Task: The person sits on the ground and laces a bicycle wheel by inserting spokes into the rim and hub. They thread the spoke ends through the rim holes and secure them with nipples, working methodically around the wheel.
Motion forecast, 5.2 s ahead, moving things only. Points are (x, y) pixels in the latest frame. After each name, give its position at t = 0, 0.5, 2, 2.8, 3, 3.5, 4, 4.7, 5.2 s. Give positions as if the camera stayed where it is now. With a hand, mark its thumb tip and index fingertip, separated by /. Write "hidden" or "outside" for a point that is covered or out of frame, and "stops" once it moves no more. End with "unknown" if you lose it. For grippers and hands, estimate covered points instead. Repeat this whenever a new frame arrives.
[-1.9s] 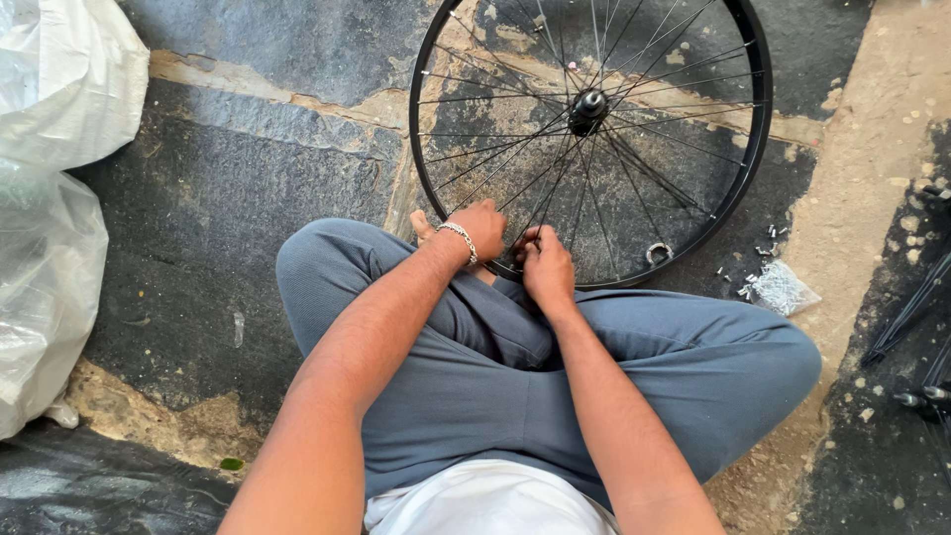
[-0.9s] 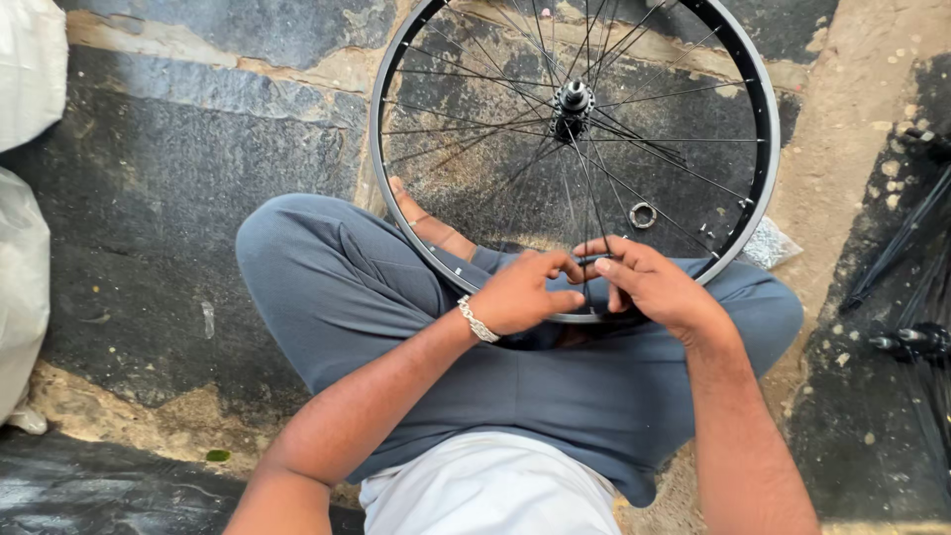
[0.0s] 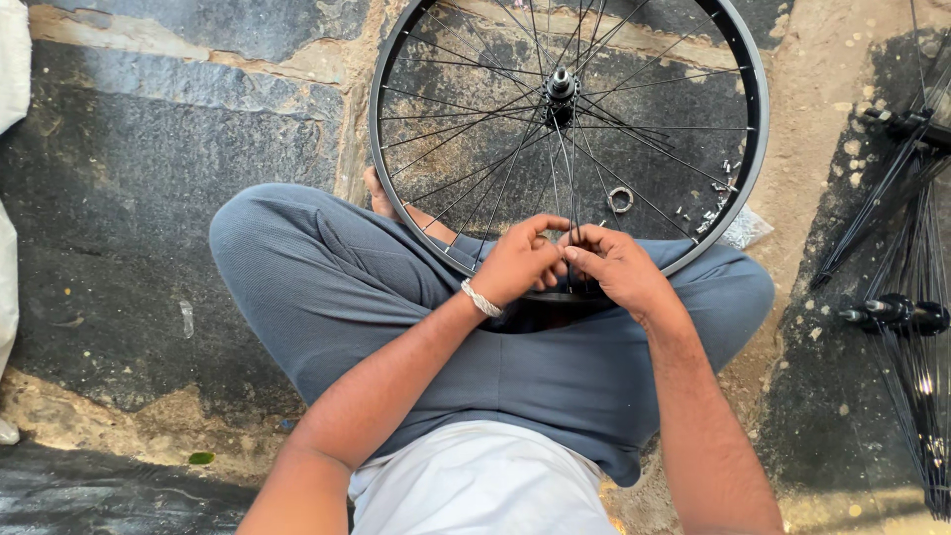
black spoked bicycle wheel: (565, 101) (565, 104) (577, 108) (569, 127) (565, 126) (564, 136) (564, 142) (570, 98) (579, 99)
left hand: (564, 248)/(570, 227) (571, 272)/(572, 222) (562, 249)/(561, 227) (560, 238)/(545, 238) (562, 240)/(546, 236) (558, 232)/(545, 230) (559, 231)/(547, 227) (554, 246)/(559, 206) (548, 252)/(539, 244)
right hand: (567, 252)/(560, 251) (565, 251)/(572, 242) (588, 242)/(592, 230) (587, 244)/(596, 246) (587, 243)/(594, 244) (588, 240)/(596, 242) (588, 240)/(597, 241) (617, 243)/(623, 226) (714, 222)/(715, 204)

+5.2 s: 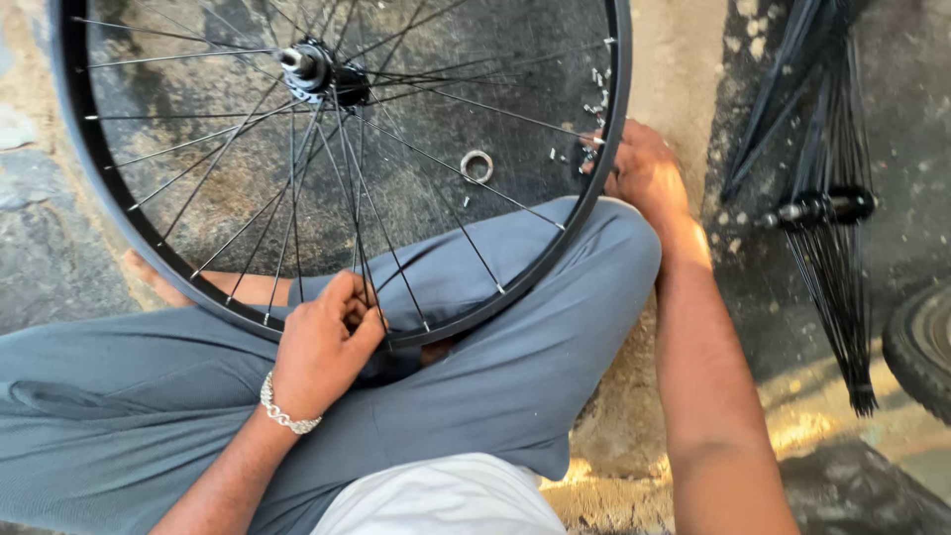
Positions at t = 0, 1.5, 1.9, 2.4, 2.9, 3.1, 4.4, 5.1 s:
black spoked bicycle wheel: (339, 86) (359, 80) (358, 86) (395, 144) (471, 167) (462, 159) (452, 140) (451, 141)
small silver spoke nipple: hidden hidden (717, 263) (568, 392) (589, 389) (577, 380) hidden hidden
left hand: (377, 310)/(363, 302) (376, 341)/(368, 337) (383, 333)/(376, 320) (466, 356)/(450, 357) (560, 360)/(557, 356) (555, 356)/(552, 351) (560, 330)/(553, 328) (561, 332)/(553, 328)
right hand: (591, 167)/(588, 143) (638, 149)/(639, 140) (727, 267)/(712, 270) (580, 396)/(578, 384) (592, 396)/(593, 384) (577, 390)/(583, 382) (564, 350)/(573, 352) (562, 348)/(573, 352)

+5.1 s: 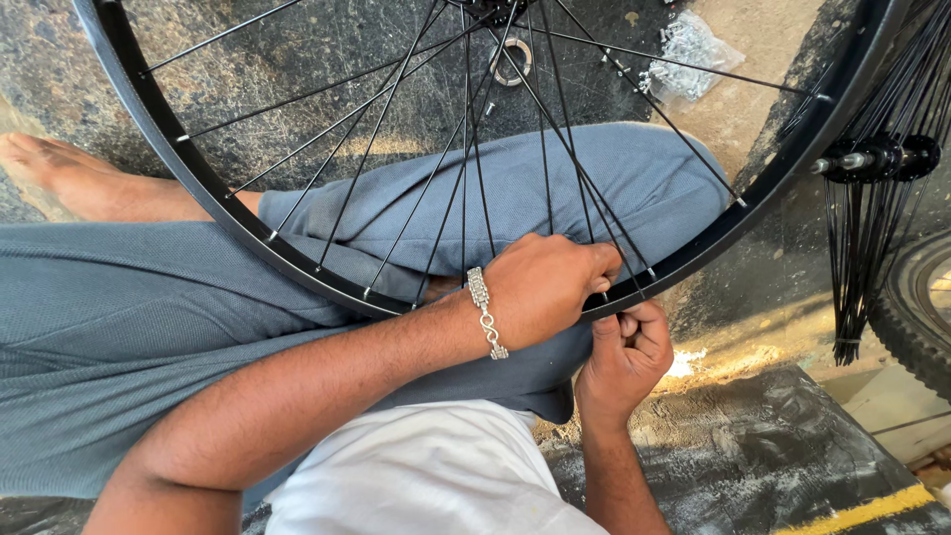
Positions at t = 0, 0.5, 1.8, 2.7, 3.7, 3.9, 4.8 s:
black spoked bicycle wheel: (493, 21) outside outside outside outside outside (551, 11)
left hand: (609, 292)/(597, 285) (610, 302)/(616, 287) (614, 289)/(615, 283) (617, 304)/(618, 294) (622, 313)/(614, 299) (617, 317)/(618, 302) (611, 292)/(608, 280)

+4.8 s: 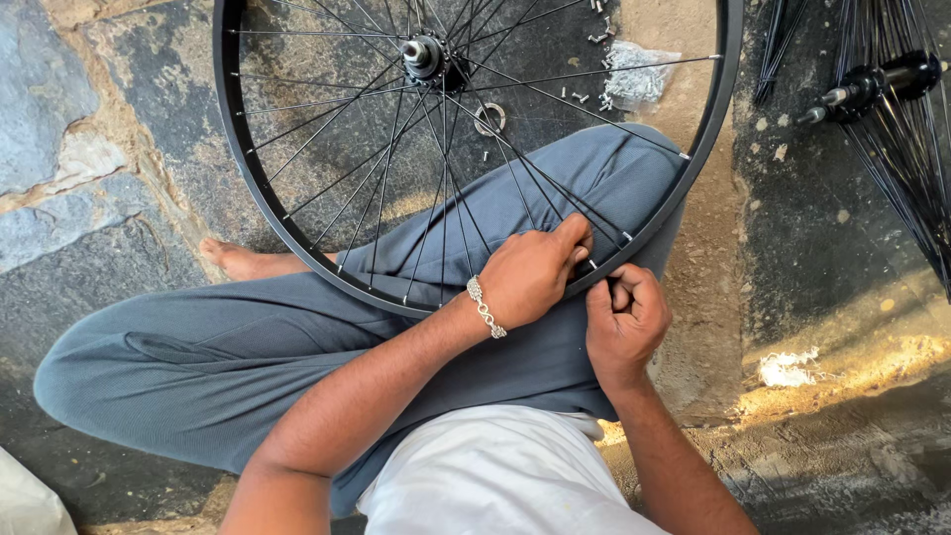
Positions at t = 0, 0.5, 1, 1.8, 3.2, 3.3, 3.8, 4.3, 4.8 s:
black spoked bicycle wheel: (464, 68) (465, 74) (470, 68) (463, 65) (489, 107) (488, 109) (484, 105) (472, 103) (468, 101)
left hand: (584, 249)/(581, 241) (586, 257)/(583, 253) (587, 273)/(587, 268) (595, 274)/(591, 265) (506, 211)/(510, 194) (495, 198)/(493, 181) (447, 161)/(454, 169) (315, 321)/(384, 322) (375, 305)/(406, 311)

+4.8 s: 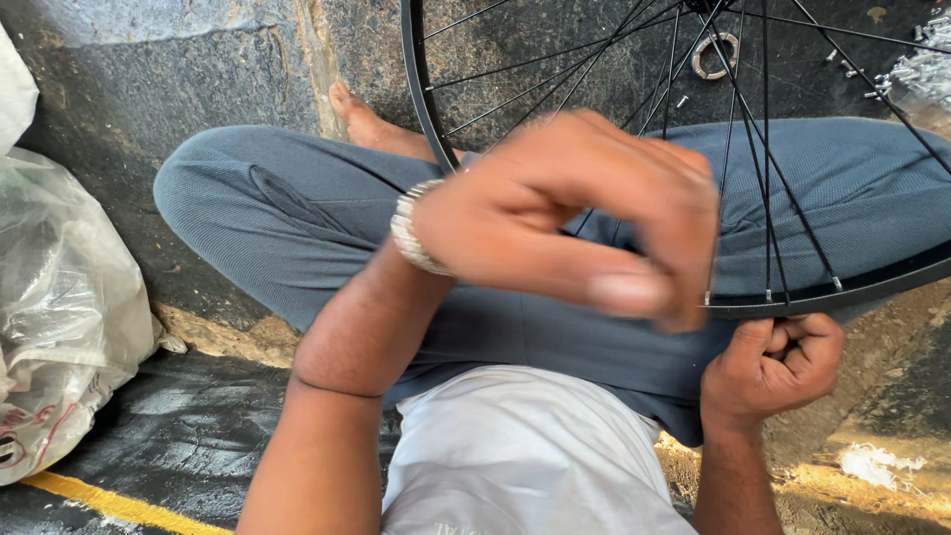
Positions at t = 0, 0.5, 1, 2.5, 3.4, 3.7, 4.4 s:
black spoked bicycle wheel: (716, 21) outside outside outside outside outside outside
left hand: (623, 299)/(625, 305) (749, 308)/(784, 291) (480, 250)/(497, 223) (438, 144)/(434, 131) (423, 154)/(428, 135) (596, 302)/(619, 265) (780, 302)/(787, 286)
right hand: (766, 309)/(773, 325) (767, 307)/(779, 319) (767, 309)/(767, 326) (766, 302)/(771, 319) (777, 304)/(788, 310) stops

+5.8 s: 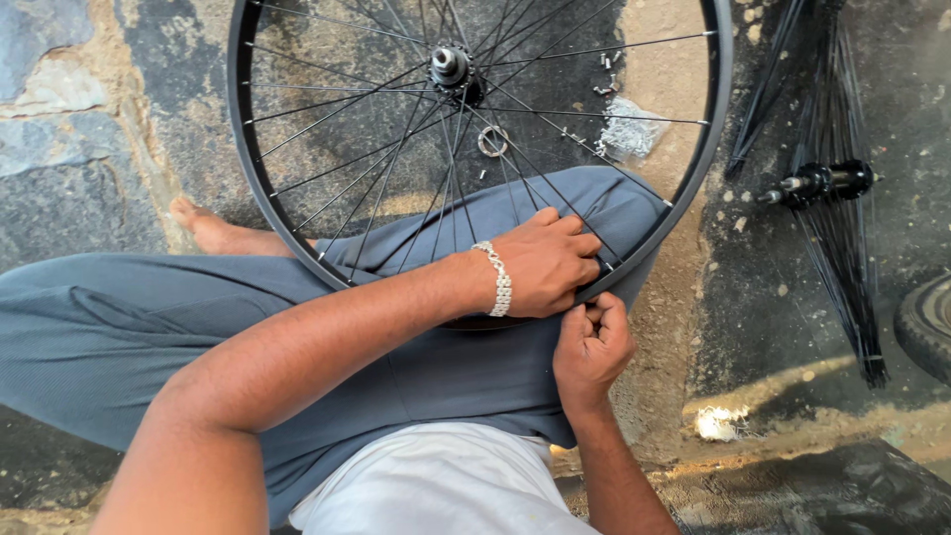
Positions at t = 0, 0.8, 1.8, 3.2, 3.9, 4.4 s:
black spoked bicycle wheel: (470, 80) (479, 75) (478, 74) (472, 98) stops

